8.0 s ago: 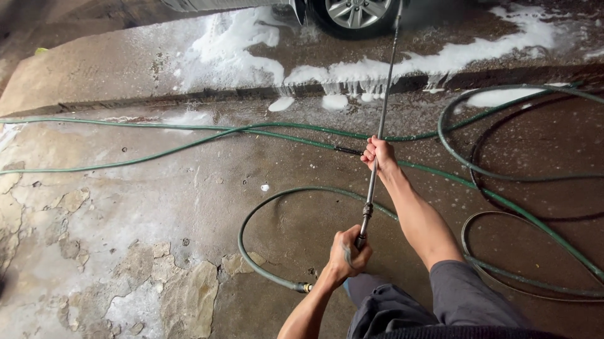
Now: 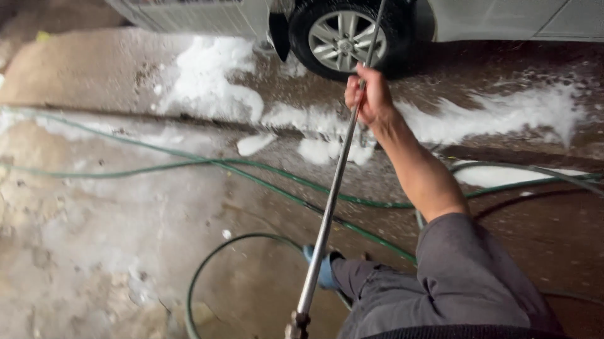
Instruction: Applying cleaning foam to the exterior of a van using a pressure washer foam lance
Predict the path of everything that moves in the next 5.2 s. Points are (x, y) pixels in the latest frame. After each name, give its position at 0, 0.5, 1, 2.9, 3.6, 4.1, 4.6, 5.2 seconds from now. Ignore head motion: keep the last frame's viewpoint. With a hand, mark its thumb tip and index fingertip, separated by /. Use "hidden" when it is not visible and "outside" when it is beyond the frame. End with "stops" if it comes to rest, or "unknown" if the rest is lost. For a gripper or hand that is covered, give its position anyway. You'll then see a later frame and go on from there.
long metal pressure washer lance: (340, 174) (457, 240) (520, 222) (491, 160) (492, 167) (503, 175) (495, 174) (497, 177)
right hand: (356, 63)/(357, 81) (426, 94)/(432, 105) (455, 164)/(456, 167) (487, 168)/(498, 174) (490, 173)/(499, 180) (489, 159)/(493, 165) (471, 156)/(471, 162) (469, 162)/(469, 167)

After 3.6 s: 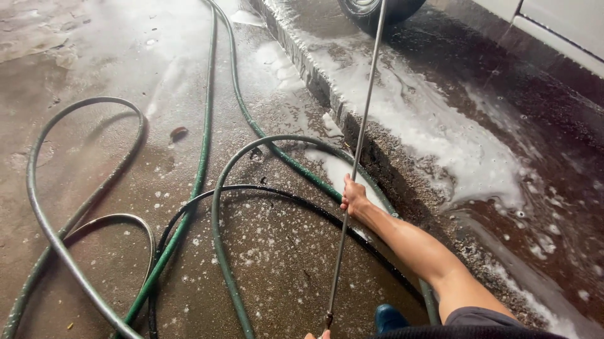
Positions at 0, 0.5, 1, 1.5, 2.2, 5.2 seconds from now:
long metal pressure washer lance: (356, 165) (354, 181) (348, 172) (348, 179) (340, 180) (344, 184)
right hand: (348, 173)/(347, 187) (353, 135)/(349, 145) (345, 124)/(340, 133) (342, 138)/(337, 145) (340, 134)/(333, 140) (336, 186)/(330, 198)

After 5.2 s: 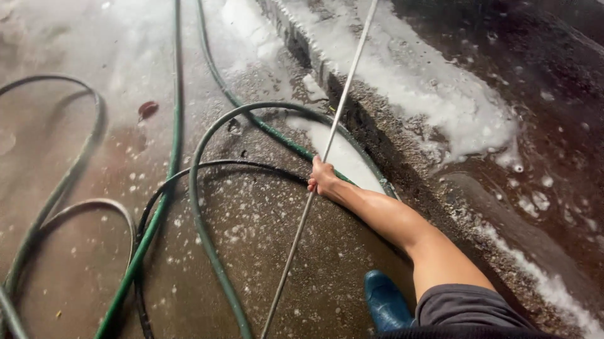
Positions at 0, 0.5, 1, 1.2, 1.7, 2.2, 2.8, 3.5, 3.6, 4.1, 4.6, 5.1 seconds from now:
long metal pressure washer lance: (327, 153) (319, 158) (334, 206) (359, 190) (398, 189) (402, 193) (423, 167) (431, 147) (428, 143) (433, 178) (422, 193) (420, 224)
right hand: (318, 157)/(314, 169) (307, 162)/(307, 176) (345, 161)/(338, 171) (369, 127)/(369, 142) (402, 134)/(398, 146) (396, 153)/(407, 159) (427, 111)/(427, 121) (453, 90)/(453, 95) (448, 88)/(450, 92) (426, 121)/(425, 126) (394, 198)/(394, 207) (402, 174)/(404, 179)

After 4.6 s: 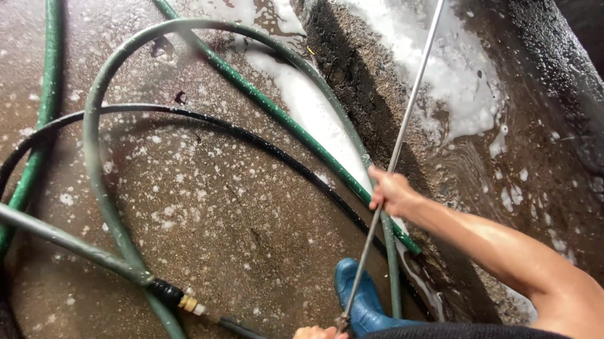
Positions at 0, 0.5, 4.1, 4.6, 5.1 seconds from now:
long metal pressure washer lance: (393, 165) (388, 198) hidden hidden hidden
left hand: (348, 332)/(331, 338) (346, 317)/(328, 323) unknown
right hand: (368, 169)/(364, 177) (386, 145)/(383, 149) unknown

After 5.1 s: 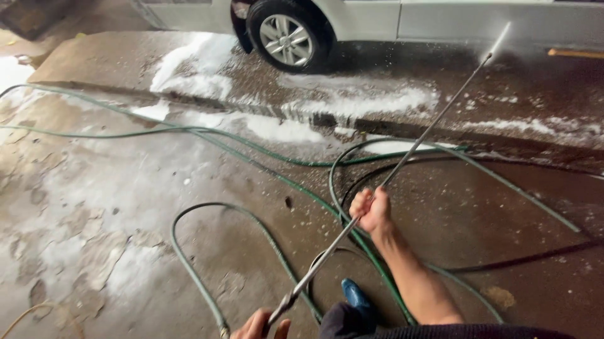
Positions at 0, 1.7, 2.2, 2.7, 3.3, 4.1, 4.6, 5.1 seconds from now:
long metal pressure washer lance: (389, 179) (37, 125) (6, 125) outside (49, 148) (35, 143) outside (7, 142)
left hand: (288, 316)/(275, 326) outside unknown
right hand: (381, 186)/(368, 195) (87, 80)/(80, 88) (15, 89)/(8, 100) (20, 102)/(12, 107) (107, 97)/(99, 102) (103, 83)/(92, 89) (20, 87)/(10, 89) (89, 78)/(73, 79)

